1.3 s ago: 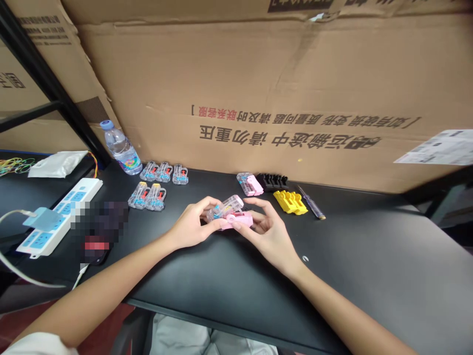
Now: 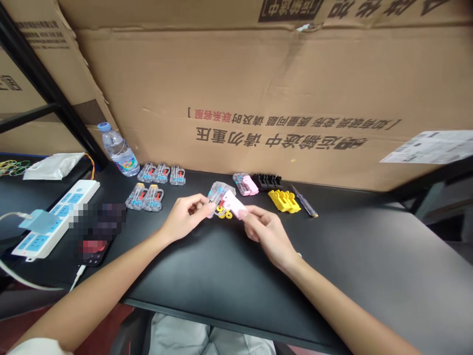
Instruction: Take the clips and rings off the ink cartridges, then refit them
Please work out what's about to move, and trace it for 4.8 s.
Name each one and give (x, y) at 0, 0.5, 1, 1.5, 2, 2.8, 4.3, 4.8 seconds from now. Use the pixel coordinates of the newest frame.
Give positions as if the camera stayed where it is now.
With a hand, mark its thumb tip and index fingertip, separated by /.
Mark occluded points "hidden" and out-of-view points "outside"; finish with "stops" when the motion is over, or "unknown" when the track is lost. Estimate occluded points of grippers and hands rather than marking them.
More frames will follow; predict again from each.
clear cartridge with pink cap: (217, 195) (216, 201) (219, 202) (213, 197) (215, 195) (225, 185) (224, 181) (224, 181)
pink clip: (234, 204) (227, 211) (229, 213) (223, 205) (226, 200) (235, 188) (233, 184) (233, 184)
left hand: (216, 207)/(210, 217) (222, 216)/(216, 223) (223, 218)/(215, 225) (222, 211)/(210, 220) (213, 204)/(209, 212) (190, 200)/(188, 190) (194, 205)/(195, 196) (187, 201)/(186, 184)
right hand: (236, 212)/(235, 217) (229, 217)/(232, 225) (224, 224)/(226, 234) (229, 218)/(225, 217) (235, 213)/(228, 199) (244, 200)/(252, 178) (237, 207)/(237, 189) (245, 203)/(244, 185)

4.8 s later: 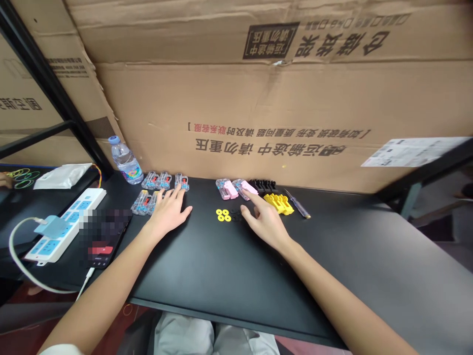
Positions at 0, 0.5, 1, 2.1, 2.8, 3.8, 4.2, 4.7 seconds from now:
yellow clip: (273, 202) (273, 202) (260, 199) (214, 221) (215, 223) (217, 227) (219, 231) (221, 231)
clear cartridge with yellow cap: (154, 202) (157, 200) (178, 206) (184, 205) stops
small yellow ring: (228, 218) (228, 218) (228, 218) (228, 224) (228, 227) (228, 229) (225, 224) (226, 222)
left hand: (189, 206)/(188, 191) (189, 209)/(182, 188) (212, 220)/(212, 191) (216, 233)/(223, 210) (217, 235)/(223, 212) (219, 239)/(226, 215) (221, 245)/(230, 219) (221, 244)/(231, 215)
right hand: (243, 206)/(241, 191) (275, 196)/(273, 192) (263, 196)/(262, 202) (228, 226)/(223, 224) (229, 228)/(226, 227) (227, 232)/(226, 234) (224, 226)/(224, 226) (225, 225)/(228, 222)

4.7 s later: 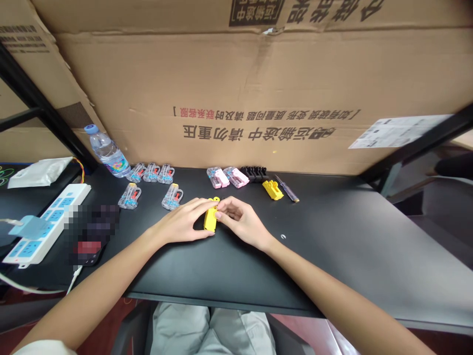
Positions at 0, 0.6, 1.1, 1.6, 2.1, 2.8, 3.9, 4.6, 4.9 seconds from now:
yellow clip: (211, 220) (211, 214) (211, 215) (204, 207) (204, 208) (210, 215) (212, 215) (212, 218) (231, 203)
clear cartridge with yellow cap: (172, 196) (172, 196) (172, 196) (172, 196) (172, 196) (172, 196) (176, 196) (188, 196) (202, 207)
left hand: (212, 232)/(222, 203) (213, 225)/(216, 201) (212, 226)/(221, 202) (206, 217)/(210, 195) (206, 218)/(211, 196) (210, 221)/(218, 204) (182, 196)/(178, 185) (192, 192)/(193, 183) (207, 215)/(207, 206)
right hand: (215, 214)/(218, 210) (219, 218)/(211, 208) (213, 217)/(216, 220) (219, 215)/(214, 214) (220, 213)/(212, 213) (211, 219)/(217, 206) (220, 214)/(212, 217) (216, 223)/(207, 213) (226, 202)/(224, 200)

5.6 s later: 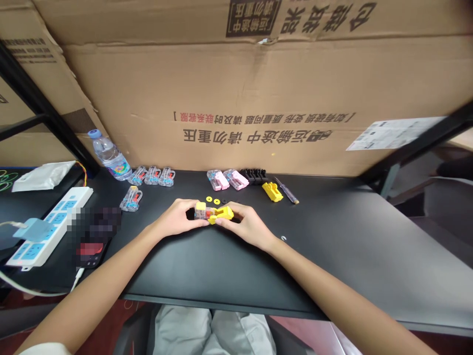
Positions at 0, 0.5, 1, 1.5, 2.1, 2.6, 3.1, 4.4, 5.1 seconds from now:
yellow clip: (222, 213) (223, 213) (223, 213) (224, 210) (222, 224) (219, 206) (224, 197) (217, 201) (216, 202)
clear cartridge with yellow cap: (204, 211) (205, 211) (206, 210) (206, 207) (210, 228) (209, 197) (209, 188) (208, 194) (206, 194)
left hand: (210, 223)/(206, 214) (209, 223)/(204, 212) (210, 223)/(203, 213) (212, 218)/(210, 205) (206, 218)/(220, 201) (208, 207)/(202, 218) (206, 203)/(202, 211) (209, 210)/(205, 212) (211, 211)/(208, 212)
right hand: (215, 220)/(220, 221) (215, 220)/(216, 216) (214, 219)/(214, 215) (215, 216)/(216, 214) (216, 213)/(218, 227) (219, 210)/(220, 214) (227, 201)/(225, 209) (223, 205)/(227, 213) (221, 206)/(224, 215)

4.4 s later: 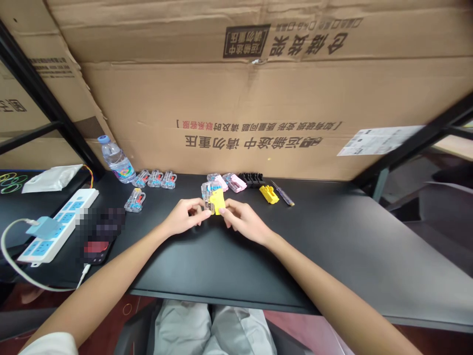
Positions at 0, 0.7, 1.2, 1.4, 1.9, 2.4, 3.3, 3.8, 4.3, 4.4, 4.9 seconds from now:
yellow clip: (217, 201) (216, 202) (190, 190) (187, 195) (193, 189) (201, 188) (209, 182) stops
yellow clip: (269, 194) (269, 194) (269, 194) (269, 194) (269, 194) (269, 194) (269, 194) (269, 194) (266, 193) (267, 194) (264, 183)
clear cartridge with yellow cap: (208, 194) (207, 194) (184, 185) (183, 188) (185, 187) (193, 184) (203, 179) stops
clear cartridge with yellow cap: (135, 200) (135, 200) (135, 200) (135, 200) (135, 200) (135, 200) (135, 200) (134, 201) (163, 199) (164, 199) (167, 194)
small yellow ring: (209, 200) (209, 200) (209, 200) (209, 200) (209, 200) (208, 205) (206, 209) stops
left hand: (209, 209)/(206, 211) (211, 210)/(208, 212) (184, 191)/(177, 199) (182, 194)/(175, 200) (188, 193)/(180, 199) (200, 206)/(202, 192) (201, 201)/(205, 186) (174, 196)/(164, 180) (198, 212)/(198, 188) (199, 212)/(199, 188) (200, 205)/(202, 187)
right hand: (222, 205)/(227, 213) (221, 206)/(224, 214) (223, 209)/(221, 217) (224, 211)/(224, 220) (222, 213)/(219, 216) (209, 226)/(202, 213) (228, 204)/(225, 191) (229, 205)/(227, 192) (271, 183)/(268, 175) (271, 183)/(271, 182) (263, 179)/(266, 183)

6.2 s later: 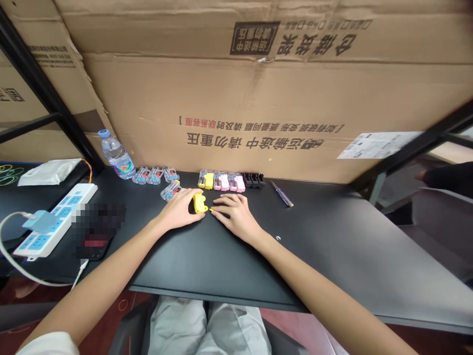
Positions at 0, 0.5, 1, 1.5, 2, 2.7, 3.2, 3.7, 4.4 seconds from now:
yellow clip: (200, 203) (205, 206) (210, 211) (216, 207) (217, 209) (213, 214) (213, 214) (201, 200) (203, 201)
small yellow ring: (211, 209) (220, 201) (216, 204) hidden hidden hidden hidden hidden hidden
left hand: (202, 213)/(205, 194) (209, 218)/(211, 196) (215, 223)/(222, 201) (171, 201)/(154, 181) (190, 200)/(177, 173) (217, 230)/(219, 203) (217, 227)/(220, 203) (205, 211)/(203, 189) (207, 213)/(206, 188)
right hand: (213, 211)/(209, 211) (220, 202)/(219, 201) (217, 205)/(216, 204) (221, 203)/(221, 202) (221, 204)/(220, 203) (216, 208)/(216, 208) (216, 208)/(221, 203) (217, 208)/(214, 199) (215, 217)/(209, 217)

